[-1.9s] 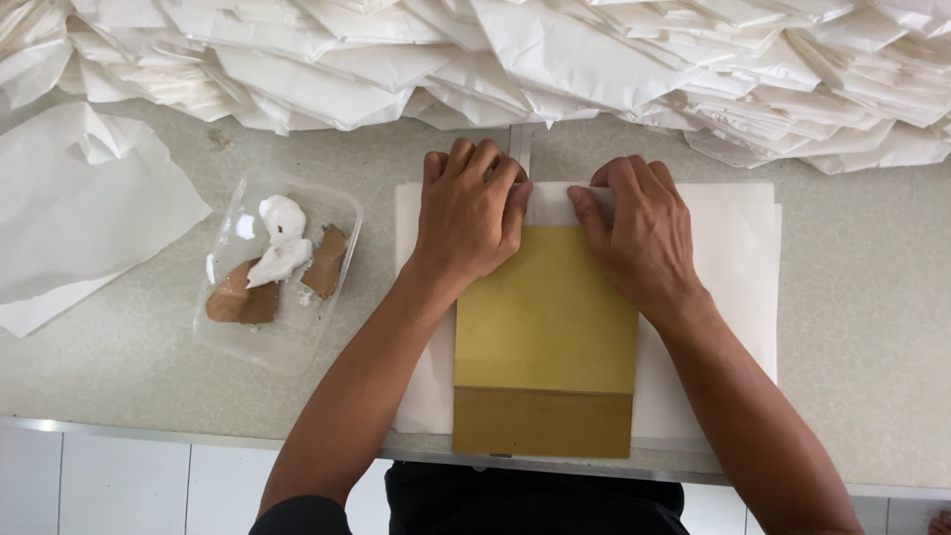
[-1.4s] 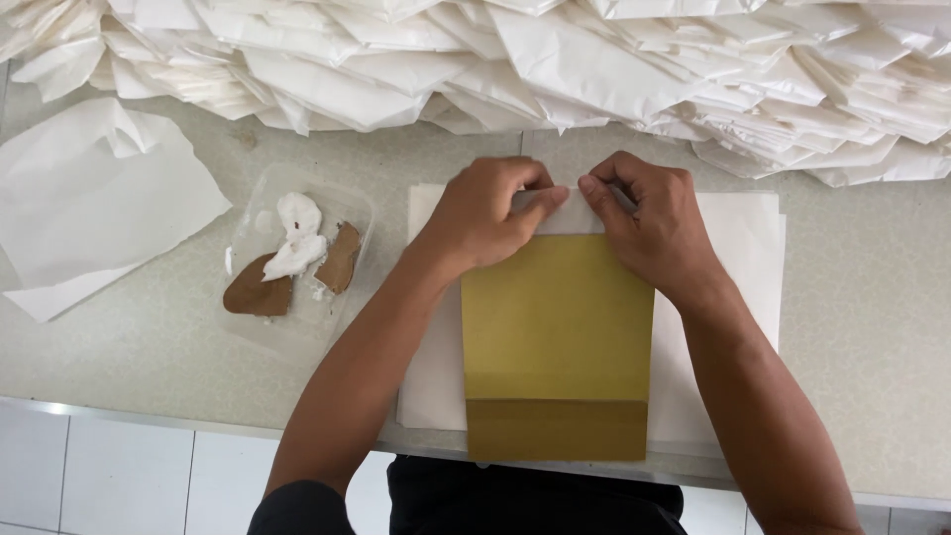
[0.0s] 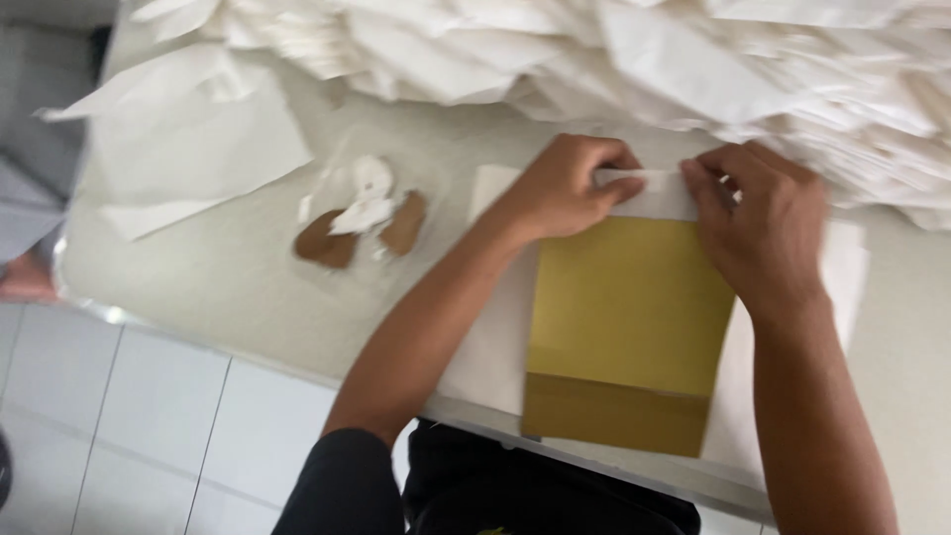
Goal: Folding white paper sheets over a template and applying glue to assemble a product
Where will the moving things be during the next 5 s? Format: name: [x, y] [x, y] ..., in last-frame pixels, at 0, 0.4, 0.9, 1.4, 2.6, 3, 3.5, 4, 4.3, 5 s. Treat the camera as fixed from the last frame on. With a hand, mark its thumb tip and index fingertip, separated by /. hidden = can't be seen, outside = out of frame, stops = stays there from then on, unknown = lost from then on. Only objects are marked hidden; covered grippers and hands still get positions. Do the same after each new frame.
gold cardboard template: [624, 333] [645, 292] [657, 300] [663, 294] [654, 304] [614, 353] [621, 348] [620, 344] [610, 352] [657, 310]
folded white paper bag: [654, 195] [677, 196] [675, 205] [674, 207] [677, 207] [708, 221] [636, 217] [654, 216] [657, 216] [664, 215]
brown cardboard scrap glue spreader: [404, 223] [404, 223] [398, 242] [406, 260] [382, 205] [564, 204] [688, 218] [711, 203] [610, 203] [418, 239]
left hand: [643, 183]/[639, 180] [646, 183]/[642, 171] [636, 190]/[638, 189] [632, 186]/[635, 191] [634, 189]/[637, 191] [639, 187]/[644, 199] [610, 203]/[619, 197] [624, 204]/[615, 196] [625, 210]/[621, 189] [636, 237]/[624, 192]
right hand: [691, 166]/[695, 169] [451, 222]/[431, 205] [405, 247]/[421, 244] [400, 293]/[408, 265] [379, 221]/[364, 213] [538, 230]/[553, 204] [688, 208]/[690, 204] [711, 195]/[713, 194] [643, 225]/[618, 212] [443, 258]/[460, 265]

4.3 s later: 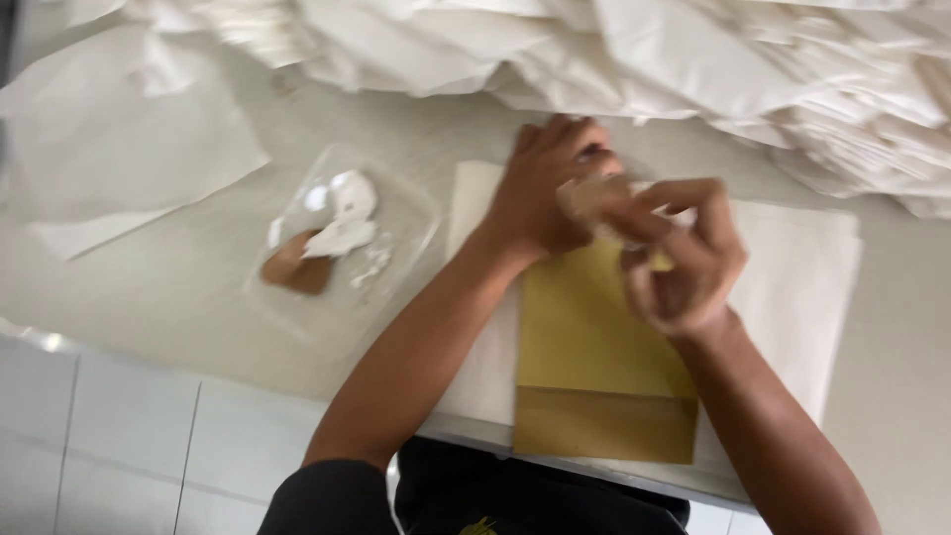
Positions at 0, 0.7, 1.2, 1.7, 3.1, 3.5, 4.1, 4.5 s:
gold cardboard template: [602, 352] [649, 307] [612, 331] [614, 338] [619, 338] [611, 337] [649, 379] [639, 388]
folded white paper bag: [648, 208] [655, 206] [650, 190] [640, 198] [633, 189] [635, 177] [595, 225] [572, 207]
brown cardboard scrap glue spreader: [599, 201] [391, 246] [391, 246] [391, 246] [391, 246] [391, 246] hidden hidden
left hand: [614, 201]/[609, 179] [626, 230]/[613, 182] [610, 208]/[611, 210] [614, 227]/[606, 225] [626, 185]/[615, 199] [615, 173]/[604, 185] [570, 117]/[538, 145] [525, 83]/[502, 116]
right hand: [636, 229]/[609, 215] [418, 275]/[438, 280] [671, 222]/[682, 205] [679, 230]/[675, 216] [675, 179]/[688, 184] [633, 206]/[659, 213] [752, 344]/[783, 383] [720, 335]/[750, 258]

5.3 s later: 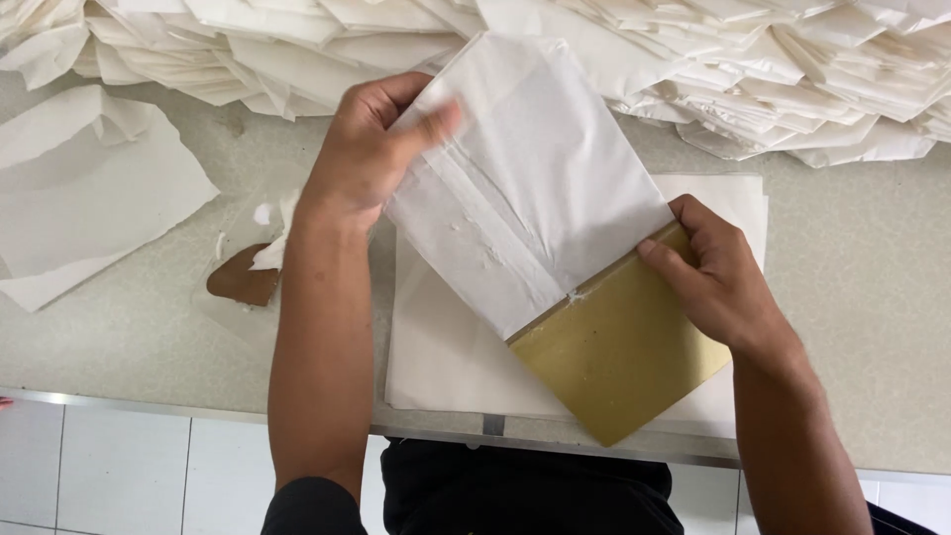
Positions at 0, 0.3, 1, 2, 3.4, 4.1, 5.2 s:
left hand: [460, 108]/[460, 109] [466, 144]/[472, 97] [467, 138]/[469, 106] [475, 134]/[480, 101] [481, 145]/[490, 95] [481, 143]/[491, 96] [460, 111]/[438, 136]
right hand: [650, 246]/[651, 246] [641, 232]/[645, 231] [606, 238]/[653, 174] [601, 237]/[639, 166] [584, 240]/[648, 184] [579, 239]/[643, 177] [588, 245]/[647, 161]

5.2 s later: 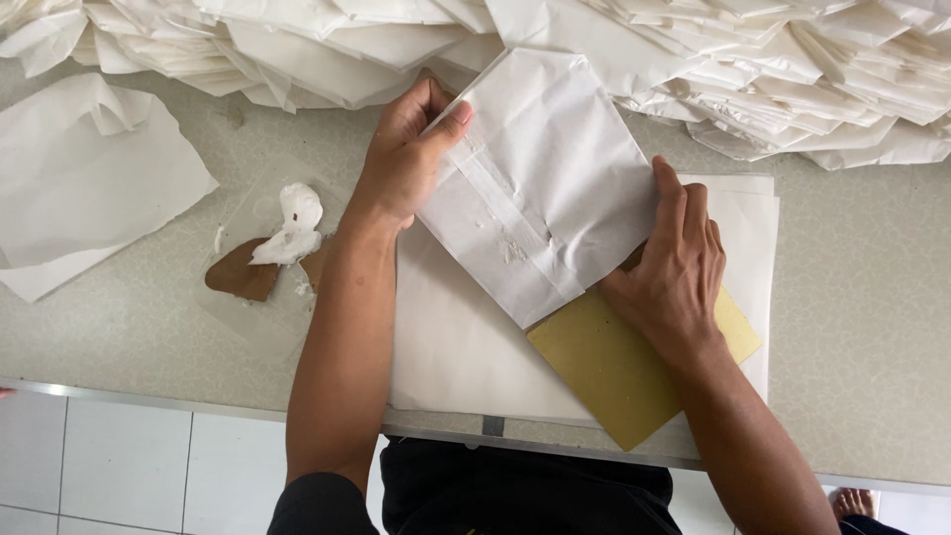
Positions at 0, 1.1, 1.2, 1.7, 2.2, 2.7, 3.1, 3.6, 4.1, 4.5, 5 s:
gold cardboard template: [617, 352] [651, 377] [652, 385] [647, 399] [631, 368] [630, 358] [719, 259] [774, 281] [645, 382] [627, 382] [628, 382]
folded white paper bag: [532, 186] [543, 214] [544, 229] [538, 248] [533, 221] [542, 221] [533, 177] [535, 209] [462, 254] stops
left hand: [467, 107]/[443, 133] [442, 139]/[424, 166] [431, 158]/[404, 183] [426, 178]/[393, 203] [484, 172]/[478, 159] [471, 176]/[460, 169] [417, 160]/[385, 175] [346, 209]/[374, 187] [306, 174]/[406, 181] [310, 163]/[404, 179] [301, 155]/[400, 178]
right hand: [595, 248]/[658, 163] [662, 259]/[685, 196] [666, 273]/[687, 204] [640, 290]/[682, 230] [647, 250]/[662, 205] [636, 240]/[685, 199] [667, 267]/[717, 247] [613, 342]/[663, 258] [570, 378]/[519, 414] [539, 377]/[527, 411] [503, 386]/[542, 384]

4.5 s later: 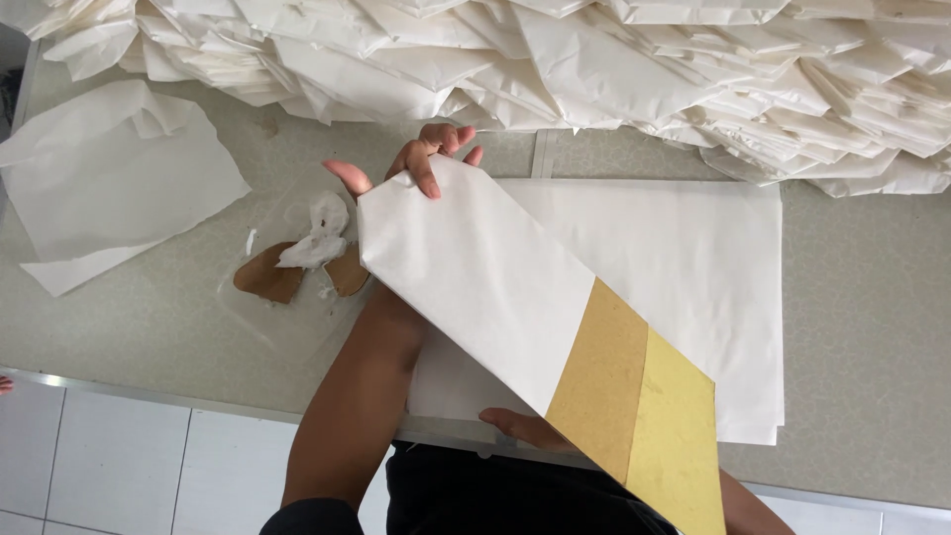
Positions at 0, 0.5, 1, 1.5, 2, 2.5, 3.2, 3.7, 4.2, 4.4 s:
gold cardboard template: [636, 401] [640, 401] [779, 394] [727, 331] [681, 379] [677, 395] [709, 422] [663, 368] [624, 379] [624, 379]
folded white paper bag: [475, 275] [479, 276] [565, 244] [566, 210] [540, 265] [527, 285] [596, 314] [356, 245] [579, 250] [568, 262]
left hand: [354, 180]/[437, 198] [340, 171]/[431, 196] [420, 162]/[437, 188] [400, 162]/[405, 188] [377, 216]/[382, 245] [361, 229]/[360, 265] [448, 263]/[447, 274] [256, 277]/[246, 279] [510, 174]/[497, 182] [527, 187]/[511, 186]
right hand: [544, 396]/[530, 430] [511, 403]/[548, 403] [606, 422]/[594, 283] [808, 248]/[858, 212] [746, 282]/[780, 341] [741, 309]/[770, 360] [781, 329]/[779, 379] [754, 313]/[760, 344] [739, 208]/[730, 183] [618, 234]/[617, 225]

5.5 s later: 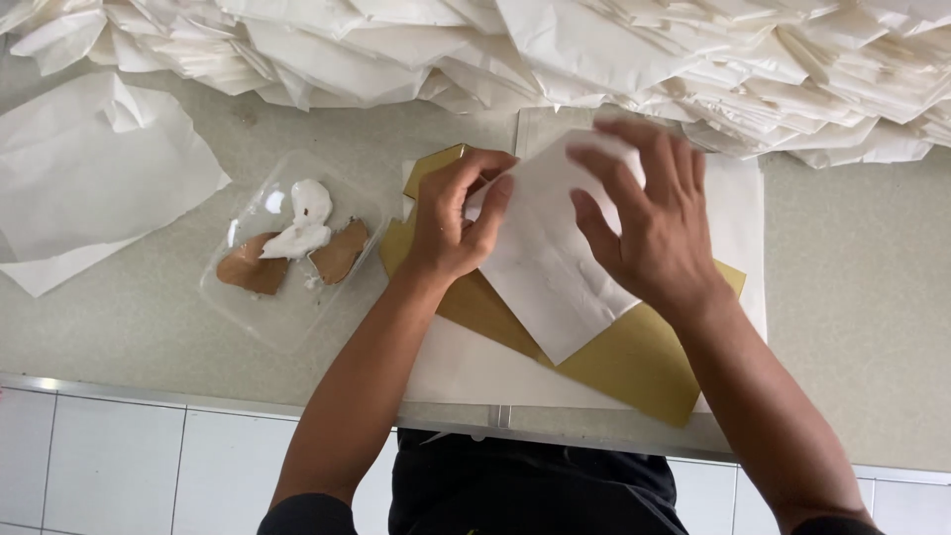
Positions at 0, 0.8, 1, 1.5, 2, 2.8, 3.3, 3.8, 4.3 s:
folded white paper bag: [553, 253] [588, 244] [589, 242] [602, 226] [605, 242] [570, 250] [580, 234] [570, 92] [591, 44]
left hand: [508, 177]/[516, 171] [500, 178]/[492, 202] [502, 177]/[489, 203] [540, 102]/[494, 152] [569, 98]/[515, 142] [556, 175]/[544, 167] [568, 170]/[566, 160] [463, 73]/[472, 50] [460, 30]/[456, 26]
right hand: [580, 191]/[572, 157] [606, 136]/[611, 141] [606, 146]/[606, 126] [655, 117]/[685, 149] [651, 116]/[680, 154] [613, 142]/[617, 154] [604, 131]/[613, 140] [678, 111]/[702, 77] [713, 73]/[735, 72]

